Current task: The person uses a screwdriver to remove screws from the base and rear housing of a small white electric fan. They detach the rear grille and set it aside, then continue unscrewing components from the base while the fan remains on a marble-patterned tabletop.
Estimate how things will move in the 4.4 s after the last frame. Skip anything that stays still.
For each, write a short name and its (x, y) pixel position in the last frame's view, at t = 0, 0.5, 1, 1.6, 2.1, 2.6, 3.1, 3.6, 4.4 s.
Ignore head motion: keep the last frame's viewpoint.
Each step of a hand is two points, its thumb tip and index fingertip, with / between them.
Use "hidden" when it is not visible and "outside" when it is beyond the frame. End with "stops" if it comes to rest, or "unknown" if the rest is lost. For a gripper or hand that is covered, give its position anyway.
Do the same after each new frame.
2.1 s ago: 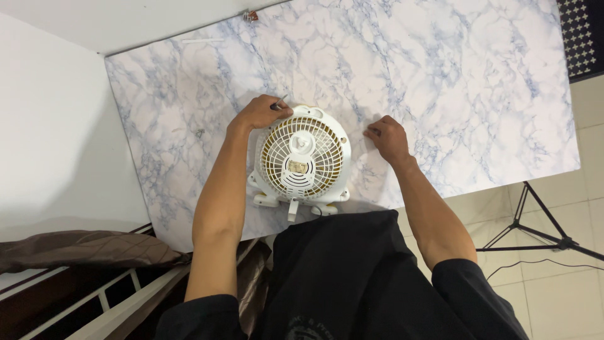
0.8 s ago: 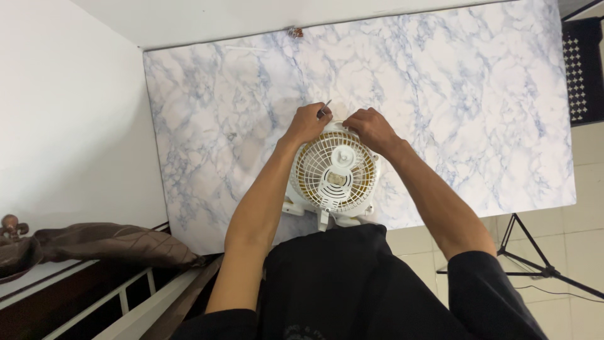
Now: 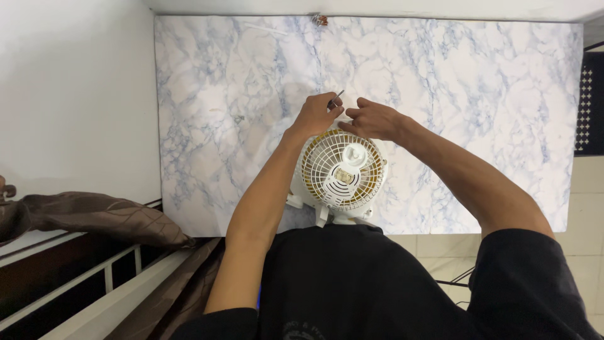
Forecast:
small black-handled screwdriver: (334, 101) (328, 109) (326, 111) (323, 111) (323, 109) (323, 108) (345, 113) hidden hidden
left hand: (341, 109)/(337, 106) (336, 113)/(333, 114) (339, 119)/(331, 120) (339, 120)/(332, 120) (340, 120)/(331, 119) (338, 118)/(331, 116) (340, 119)/(344, 110) (353, 123)/(352, 122) (354, 127)/(355, 123)
right hand: (358, 129)/(345, 122) (358, 126)/(340, 117) (354, 130)/(355, 126) (358, 132)/(352, 121) (361, 124)/(360, 116) (369, 125)/(363, 114) (371, 124)/(368, 117) stops

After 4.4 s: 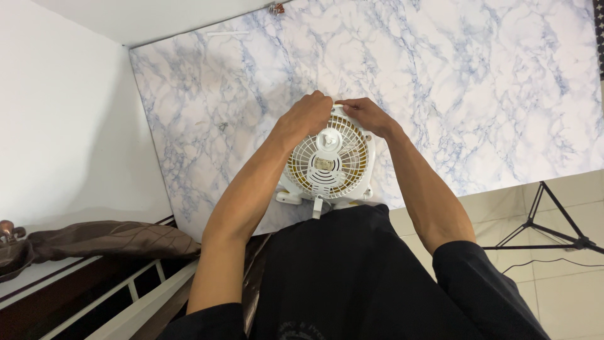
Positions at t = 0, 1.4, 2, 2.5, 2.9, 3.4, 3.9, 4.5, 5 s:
left hand: (319, 118)/(321, 115) (322, 115)/(326, 111) (329, 114)/(327, 108) (336, 110)/(334, 104) (328, 108)/(334, 103) (328, 107)/(338, 101) (337, 107)/(344, 92) (336, 100)/(340, 88) (330, 105)/(342, 93)
right hand: (344, 108)/(335, 106) (344, 109)/(336, 105) (344, 109)/(337, 105) (344, 109)/(338, 104) (345, 109)/(339, 104) (345, 108)/(339, 103) (347, 109)/(342, 102) (347, 110)/(343, 104) (344, 106)/(346, 84)

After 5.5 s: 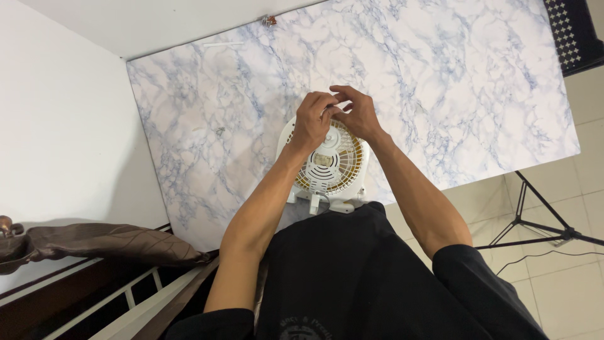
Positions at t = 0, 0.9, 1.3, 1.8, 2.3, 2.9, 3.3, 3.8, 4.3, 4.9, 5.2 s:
right hand: (332, 115)/(333, 89) (334, 112)/(332, 101) (333, 110)/(333, 102) (332, 112)/(335, 101) (329, 109)/(334, 91) (330, 110)/(331, 99) (333, 111)/(334, 94) (332, 110)/(332, 100) (329, 110)/(332, 96) (355, 110)/(357, 93) (353, 112)/(357, 107)

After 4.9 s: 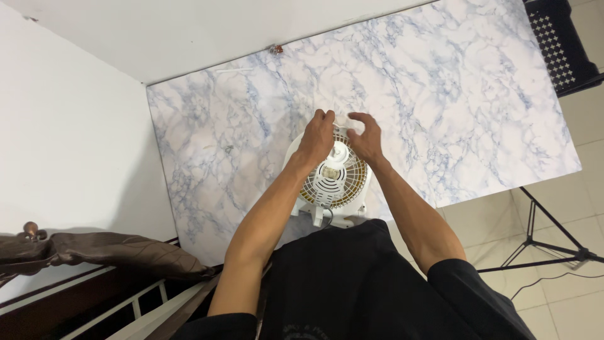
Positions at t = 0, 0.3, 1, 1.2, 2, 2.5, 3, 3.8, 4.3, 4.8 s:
left hand: (330, 128)/(332, 119) (334, 131)/(340, 115) (338, 134)/(338, 130) (340, 133)/(339, 129) (351, 127)/(350, 124) (345, 127)/(345, 126) stops
right hand: (350, 130)/(351, 115) (350, 134)/(354, 130) (354, 133)/(349, 130) stops

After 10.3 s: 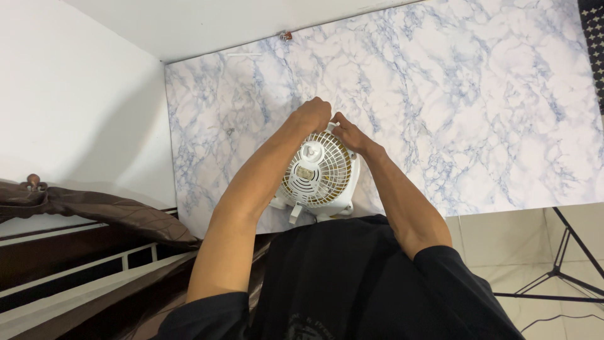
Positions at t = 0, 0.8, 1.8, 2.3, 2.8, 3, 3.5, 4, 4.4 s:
small white electric fan: (315, 171) (315, 171) (303, 162) (306, 149) (305, 145) (301, 141) (301, 141) (294, 144) (294, 144)
small black-handled screwdriver: hidden hidden hidden (263, 143) (266, 147) (260, 144) (256, 146) (241, 140) (217, 134)
left hand: (318, 128)/(323, 121) (328, 122)/(324, 124) (269, 145)/(274, 150) (269, 139)/(271, 149) (271, 146)/(276, 148) (266, 146)/(270, 149) (263, 149)/(268, 153) (248, 138)/(251, 143) (222, 133)/(229, 139)
right hand: (335, 131)/(331, 126) (335, 128)/(332, 112) (331, 125)/(338, 140) (353, 136)/(340, 148) (351, 137)/(345, 151) (348, 135)/(345, 147) (351, 133)/(355, 146) (349, 124)/(352, 132) (338, 106)/(344, 109)

